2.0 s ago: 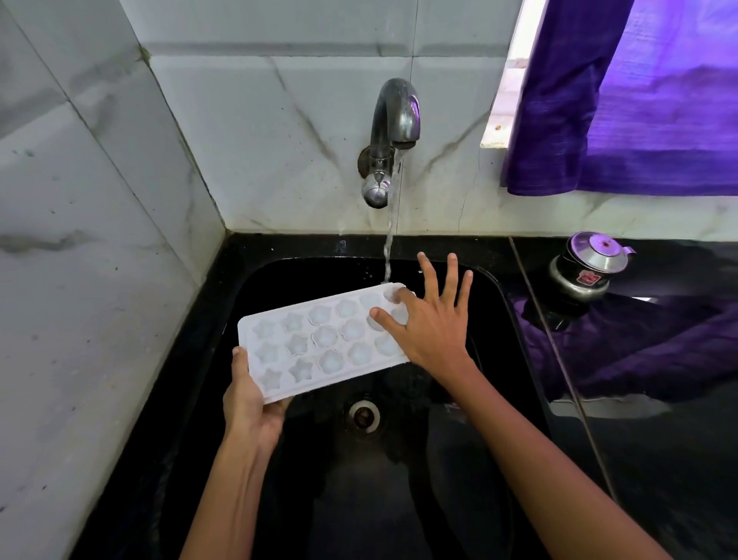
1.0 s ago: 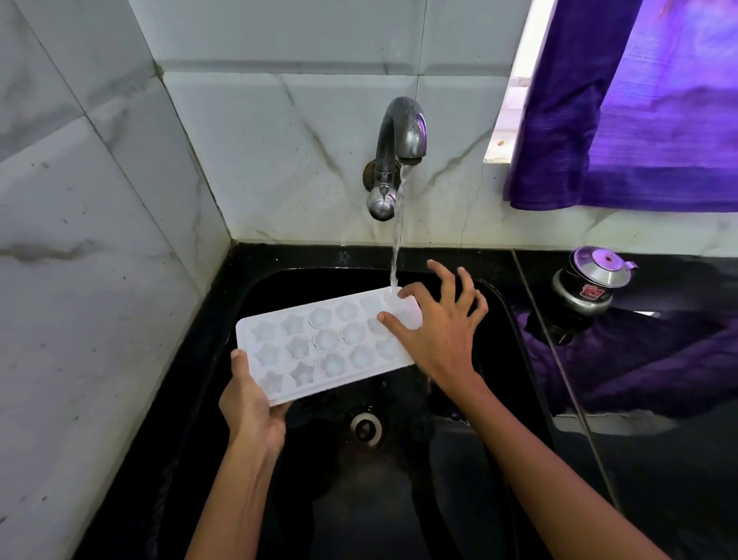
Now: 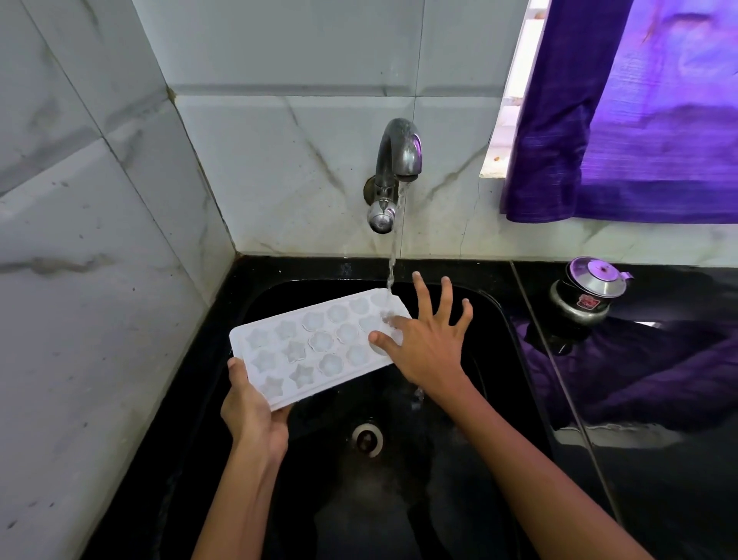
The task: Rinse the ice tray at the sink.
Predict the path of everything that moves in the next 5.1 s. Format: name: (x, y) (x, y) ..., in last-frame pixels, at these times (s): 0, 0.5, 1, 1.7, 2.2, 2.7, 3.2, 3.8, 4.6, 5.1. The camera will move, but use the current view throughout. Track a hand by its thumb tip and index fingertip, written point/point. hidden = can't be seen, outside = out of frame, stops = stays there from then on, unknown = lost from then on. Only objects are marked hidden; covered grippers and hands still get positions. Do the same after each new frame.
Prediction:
white ice cube tray: (329, 344) (327, 345) (317, 334) (325, 340) (334, 339) (362, 334) (361, 341) (358, 341) (342, 332) (344, 340)
left hand: (238, 351)/(265, 353) (237, 356)/(262, 360) (227, 348)/(250, 350) (231, 348)/(258, 350) (247, 348)/(274, 351) (277, 331)/(300, 333) (276, 330)/(301, 336) (273, 338)/(296, 340) (253, 338)/(277, 340) (257, 343)/(281, 344)
right hand: (370, 331)/(387, 315) (368, 336)/(389, 323) (378, 339)/(385, 317) (387, 361)/(399, 343) (392, 353)/(398, 330) (390, 336)/(403, 314) (379, 333)/(391, 316) (368, 323)/(386, 309) (363, 331)/(374, 314) (364, 341)/(377, 323)

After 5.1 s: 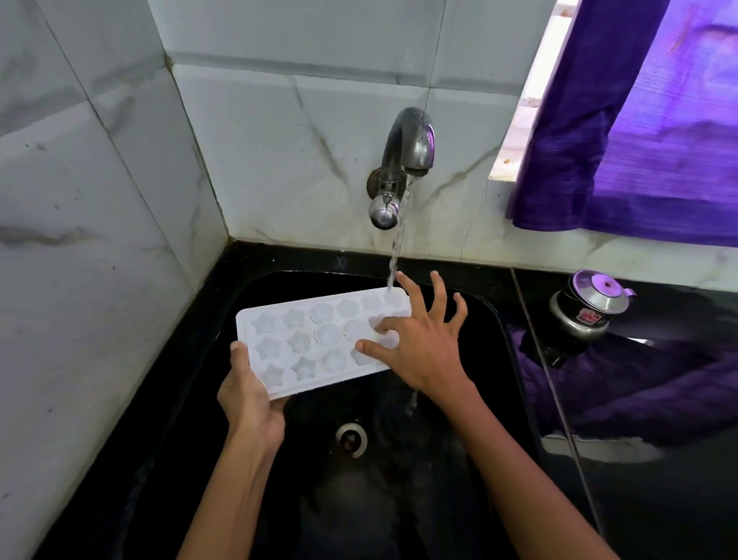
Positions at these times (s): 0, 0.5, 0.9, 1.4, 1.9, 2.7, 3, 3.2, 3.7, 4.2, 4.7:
white ice cube tray: (336, 338) (331, 347) (337, 336) (334, 318) (335, 322) (361, 333) (366, 336) (366, 336) (365, 336) (369, 333) (378, 326)
left hand: (243, 336)/(268, 338) (236, 348)/(263, 351) (244, 339)/(270, 341) (247, 319)/(271, 322) (251, 322)/(276, 326) (274, 324)/(298, 331) (280, 322)/(303, 329) (281, 318)/(304, 326) (280, 318)/(304, 326) (283, 315)/(304, 321) (290, 304)/(314, 313)
right hand: (356, 341)/(371, 323) (350, 353)/(371, 333) (357, 343)/(385, 326) (372, 341)/(377, 320) (374, 346)/(392, 342) (389, 364)/(409, 355) (374, 316)/(381, 309) (369, 317)/(376, 309) (369, 320)/(375, 305) (372, 316)/(385, 312) (377, 331)/(393, 327)

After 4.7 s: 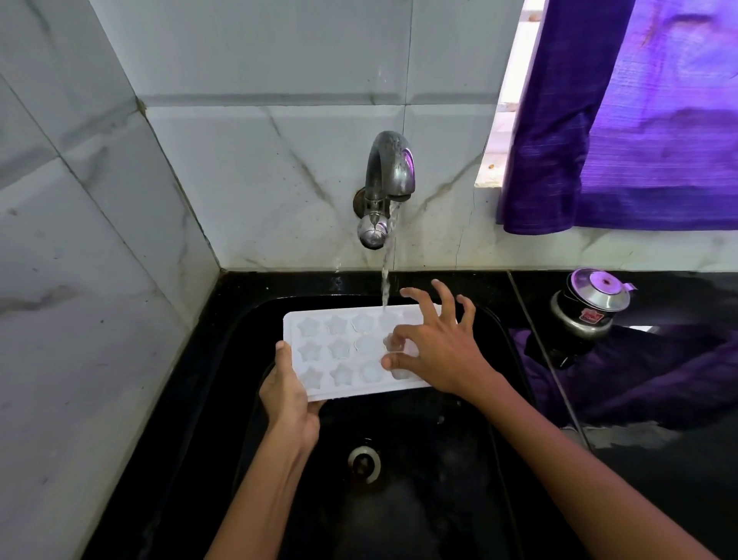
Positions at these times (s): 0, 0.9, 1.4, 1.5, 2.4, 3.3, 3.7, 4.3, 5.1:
white ice cube tray: (378, 350) (374, 342) (371, 325) (370, 325) (376, 333) (397, 354) (392, 349) (397, 343) (400, 338)
left hand: (286, 336)/(311, 343) (281, 331)/(304, 338) (284, 321)/(305, 325) (285, 322)/(306, 327) (289, 327)/(312, 333) (312, 340)/(333, 346) (305, 337)/(326, 342) (309, 333)/(330, 338) (314, 327)/(335, 334)
right hand: (378, 355)/(393, 348) (379, 348)/(385, 336) (381, 364)/(392, 336) (384, 362)/(390, 335) (386, 363)/(403, 354) (369, 342)/(386, 331) (370, 333)/(382, 323) (371, 342)/(379, 335) (373, 349)/(382, 344)

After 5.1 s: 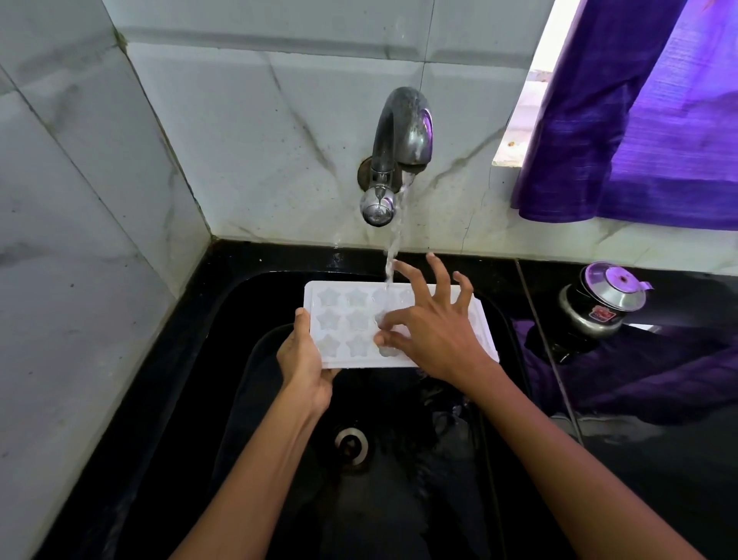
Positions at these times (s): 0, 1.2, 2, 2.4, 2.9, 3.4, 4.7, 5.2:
white ice cube tray: (398, 323) (402, 312) (427, 335) (425, 345) (417, 347) (416, 345) (409, 311) (411, 309)
left hand: (307, 306)/(329, 314) (314, 298)/(334, 307) (332, 314)/(358, 325) (330, 324)/(355, 333) (327, 327)/(350, 337) (324, 326)/(348, 336) (312, 307)/(338, 313) (320, 304)/(345, 309)
right hand: (369, 334)/(379, 329) (379, 354)/(399, 346) (376, 352)/(402, 337) (362, 326)/(378, 317) (357, 328)/(368, 318) (374, 330)/(377, 329) (362, 339)/(370, 338) (370, 362)/(375, 343)

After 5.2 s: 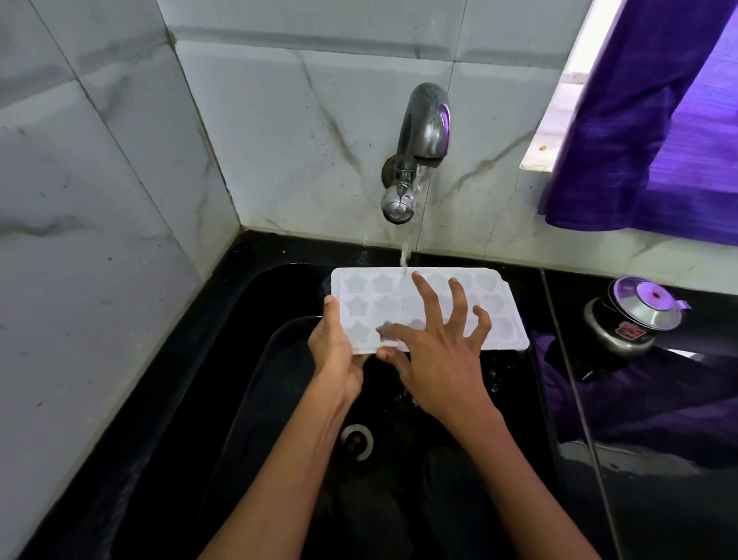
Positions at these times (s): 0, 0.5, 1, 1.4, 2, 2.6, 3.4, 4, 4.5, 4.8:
white ice cube tray: (424, 308) (438, 331) (461, 359) (457, 355) (448, 356) (454, 355) (444, 335) (431, 337) (401, 329) (376, 322)
left hand: (334, 296)/(358, 303) (343, 314)/(369, 324) (361, 327)/(387, 338) (361, 327)/(387, 340) (357, 327)/(381, 338) (359, 325)/(386, 335) (354, 315)/(376, 327) (339, 315)/(362, 328) (306, 312)/(329, 320) (282, 307)/(306, 315)
right hand: (378, 357)/(385, 339) (377, 369)/(391, 356) (367, 333)/(376, 318) (365, 331)/(375, 317) (358, 347)/(373, 335) (360, 351)/(371, 337) (376, 393)/(374, 367) (365, 388)/(362, 375) (426, 269)/(414, 268) (364, 185)/(398, 198)

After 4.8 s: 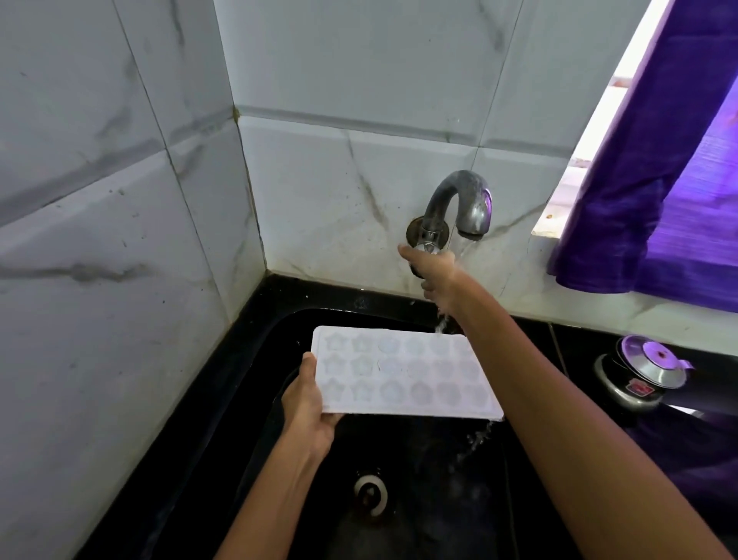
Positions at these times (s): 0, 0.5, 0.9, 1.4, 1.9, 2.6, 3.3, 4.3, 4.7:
white ice cube tray: (404, 371) (383, 361) (382, 360) (383, 360) (374, 371) (382, 419) (397, 460) (392, 540) (387, 554)
left hand: (315, 353)/(335, 361) (293, 345)/(315, 350) (293, 343)/(316, 348) (293, 342)/(316, 348) (282, 356)/(304, 362) (278, 402)/(303, 404) (300, 431)/(322, 430) (311, 504)/(333, 516) (306, 515)/(336, 523)
right hand: (398, 244)/(423, 255) (402, 253)/(407, 253) (407, 253)/(409, 253) (415, 256)/(407, 249) (426, 258)/(416, 283) (503, 412)/(497, 398) (494, 487)/(486, 467) outside/(470, 550) outside

